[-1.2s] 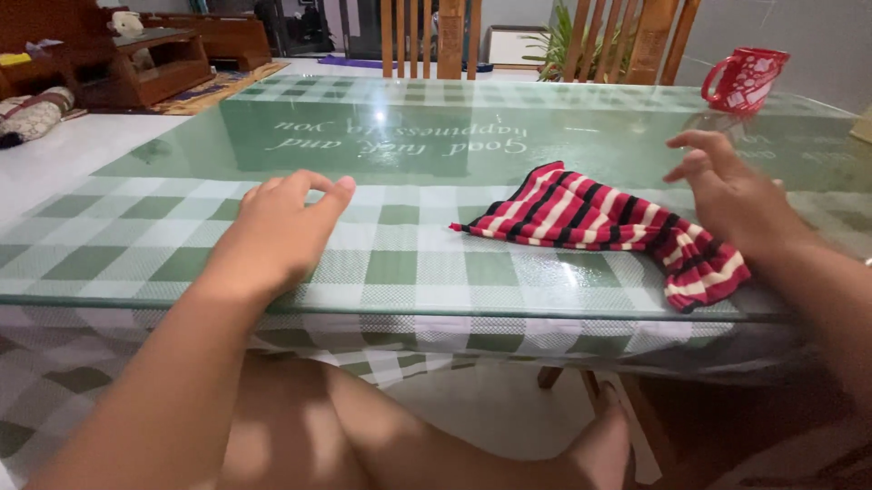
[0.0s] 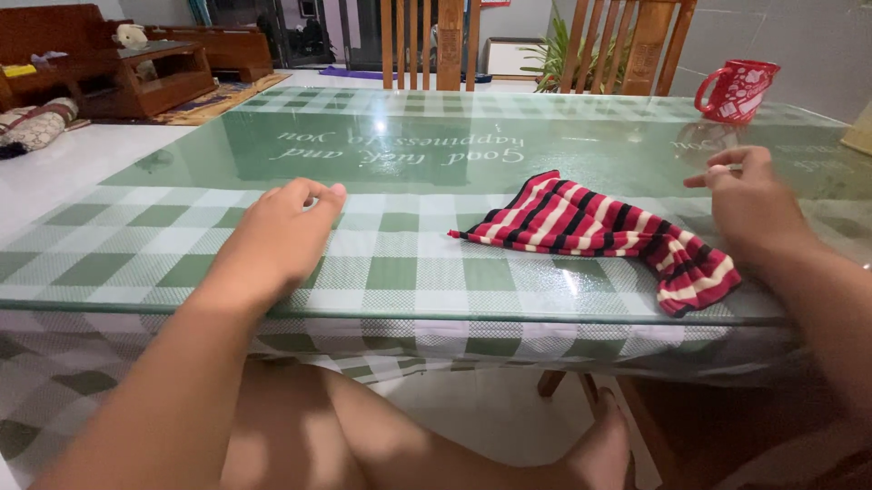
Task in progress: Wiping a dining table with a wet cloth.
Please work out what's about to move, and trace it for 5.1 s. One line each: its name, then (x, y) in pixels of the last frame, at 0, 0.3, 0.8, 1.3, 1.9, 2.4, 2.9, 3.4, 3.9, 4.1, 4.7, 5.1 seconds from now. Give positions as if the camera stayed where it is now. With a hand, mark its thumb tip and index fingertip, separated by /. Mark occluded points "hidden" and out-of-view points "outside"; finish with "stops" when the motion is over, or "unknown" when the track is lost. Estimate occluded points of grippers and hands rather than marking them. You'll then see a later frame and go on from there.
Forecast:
red, black and cream striped cloth: (604, 229) (604, 229) (604, 229) (604, 229) (604, 229) (604, 229) (604, 229) (604, 229) (551, 228) (415, 243) (571, 188) (554, 209)
left hand: (336, 191)/(322, 198) (338, 189)/(323, 200) (339, 189)/(324, 200) (339, 189)/(324, 202) (339, 189)/(326, 204) (340, 188)/(326, 207) (339, 187)/(326, 212) (339, 187)/(329, 214) (347, 191)/(333, 203) (345, 183)/(334, 197) (300, 169)/(280, 161) (304, 156)/(297, 144)
right hand: (723, 164)/(729, 162) (732, 154)/(707, 162) (709, 166)/(695, 177) (715, 166)/(696, 188) (688, 181)/(672, 173) (717, 159)/(694, 175) (683, 175)/(661, 185) (701, 165)/(676, 190) (570, 211)/(570, 185) (377, 275)/(418, 217) (594, 182)/(567, 173) (545, 215)/(543, 201)

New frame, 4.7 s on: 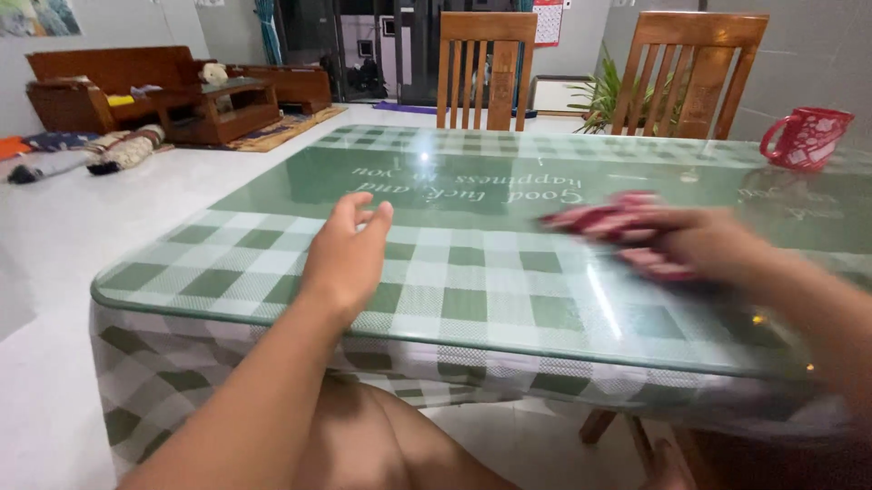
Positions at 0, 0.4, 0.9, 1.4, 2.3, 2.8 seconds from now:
red, black and cream striped cloth: (629, 231) (614, 253) (388, 335) stops
left hand: (385, 208)/(364, 198) (392, 197)/(383, 185) (421, 231)/(418, 226) (415, 234)/(420, 236) (412, 232)/(422, 236) (405, 229)/(415, 233)
right hand: (656, 228)/(627, 218) (607, 259)/(603, 244) (695, 444)/(631, 424) outside/(772, 405) outside/(790, 412) outside/(785, 405)

